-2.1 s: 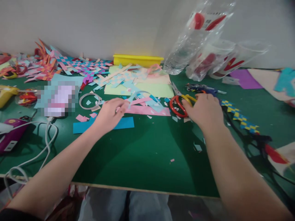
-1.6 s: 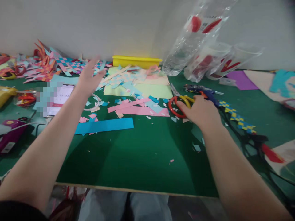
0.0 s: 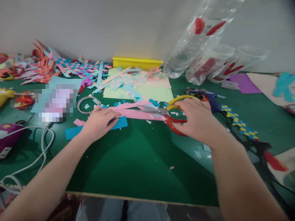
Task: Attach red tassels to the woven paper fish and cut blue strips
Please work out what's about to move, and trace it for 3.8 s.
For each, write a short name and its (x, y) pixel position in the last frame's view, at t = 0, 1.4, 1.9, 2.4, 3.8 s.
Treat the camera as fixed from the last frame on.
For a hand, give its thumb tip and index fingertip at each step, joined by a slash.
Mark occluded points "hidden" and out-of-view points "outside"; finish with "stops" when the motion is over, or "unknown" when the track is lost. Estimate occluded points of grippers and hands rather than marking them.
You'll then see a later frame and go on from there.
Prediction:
red and yellow handled scissors: (168, 114) (157, 130) (153, 131) stops
wide blue paper strip: (97, 128) (102, 129) (102, 129) (102, 129) (108, 130)
left hand: (117, 118)/(120, 117) (117, 126)/(132, 124) (116, 125)/(132, 123) (113, 126)/(132, 123) (123, 119)/(136, 115)
right hand: (167, 121)/(171, 109) (163, 137)/(154, 124) (160, 137)/(152, 125) (156, 137)/(148, 124) (158, 139)/(149, 126)

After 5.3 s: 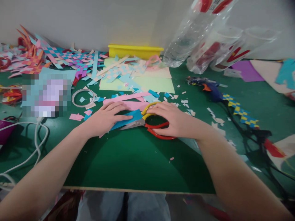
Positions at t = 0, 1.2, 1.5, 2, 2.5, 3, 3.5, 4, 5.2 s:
red and yellow handled scissors: (146, 122) (151, 124) (157, 124) (158, 121) (152, 124) (149, 124) (145, 125) (142, 127) (136, 129)
wide blue paper strip: (115, 123) (117, 123) (122, 121) (123, 120) (123, 121) (121, 123) stops
left hand: (114, 119)/(130, 119) (126, 120)/(123, 121) (124, 124)/(129, 122) (120, 119)/(129, 113) (120, 120)/(130, 117) (118, 119)/(130, 117) (119, 118)/(130, 117) (119, 118)/(131, 118) (121, 117)/(130, 118)
right hand: (153, 129)/(145, 117) (158, 131)/(150, 120) (167, 130)/(157, 120) (165, 128)/(157, 117) (159, 131)/(151, 119) (155, 131)/(147, 120) (152, 132)/(145, 120) (148, 134)/(142, 120) (142, 136)/(136, 123)

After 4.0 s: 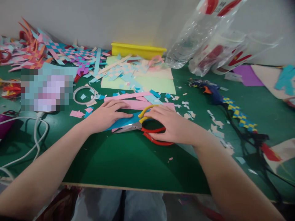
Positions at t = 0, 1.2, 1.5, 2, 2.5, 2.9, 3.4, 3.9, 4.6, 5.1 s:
red and yellow handled scissors: (142, 126) (136, 128) (134, 128) (131, 130) (130, 130) (125, 137) (162, 103) (173, 97) stops
wide blue paper strip: (122, 122) (121, 124) (121, 123) (121, 123) (121, 124) (120, 123) (124, 118) (125, 117) (124, 112) (118, 109)
left hand: (119, 117)/(131, 117) (122, 116)/(130, 116) (122, 116)/(130, 117) (122, 117)/(130, 116) (121, 117)/(130, 117) (122, 117)/(131, 115) (125, 120)/(131, 110) (122, 125)/(124, 115) (116, 110)/(120, 113) (114, 108)/(112, 112)
right hand: (148, 133)/(142, 119) (142, 135)/(137, 122) (142, 135)/(136, 122) (137, 137)/(134, 125) (135, 138)/(132, 126) (133, 143)/(128, 131) (164, 112)/(163, 101) (170, 101)/(179, 94) (174, 98)/(178, 88) (177, 97)/(178, 88)

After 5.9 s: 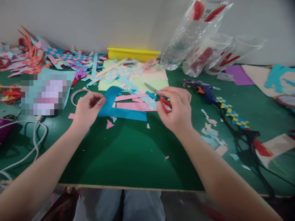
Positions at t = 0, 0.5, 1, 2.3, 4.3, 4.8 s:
red and yellow handled scissors: (162, 98) (168, 100) stops
wide blue paper strip: (109, 99) (114, 99) (99, 103) (104, 102) (113, 99) (113, 98)
left hand: (107, 99)/(105, 100) (115, 99)/(108, 103) (109, 95)/(118, 99) (124, 106)/(119, 91) (119, 98)/(123, 102) (118, 98)/(123, 100)
right hand: (158, 103)/(155, 95) (127, 100)/(127, 101) (130, 109)/(131, 99) (127, 111)/(128, 109) unknown

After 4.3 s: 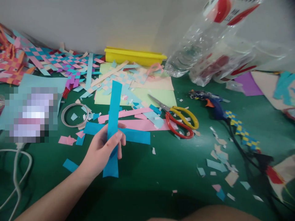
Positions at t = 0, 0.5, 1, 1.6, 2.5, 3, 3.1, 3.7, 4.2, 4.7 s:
wide blue paper strip: (113, 128) (113, 127) (114, 129) (123, 141) (160, 127) (145, 126) (145, 128) (166, 131) (174, 136) (180, 138)
left hand: (121, 130)/(125, 129) (121, 130)/(126, 128) (117, 127)/(125, 128) (135, 152)/(130, 151) (127, 140)/(123, 130) (122, 142)/(134, 137) (122, 143)/(134, 139) (126, 144)/(132, 128) (128, 141)/(124, 129) (132, 146)/(127, 129)

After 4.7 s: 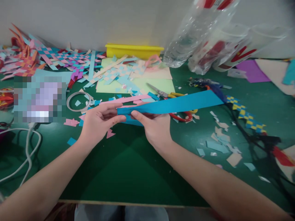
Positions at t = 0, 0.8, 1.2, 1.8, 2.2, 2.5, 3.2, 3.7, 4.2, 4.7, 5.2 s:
wide blue paper strip: (170, 106) (174, 106) (176, 105) (179, 104) (179, 105) (179, 105) (178, 107) (179, 106) (179, 107) (180, 107) (182, 108)
left hand: (127, 117)/(123, 106) (124, 115)/(123, 114) (124, 115)/(125, 116) (125, 116)/(125, 117) (124, 115)/(124, 118) (124, 115)/(124, 118) (124, 114)/(123, 119) (124, 114)/(123, 119) (124, 114)/(123, 118) (129, 120)/(125, 124) (129, 119)/(125, 126)

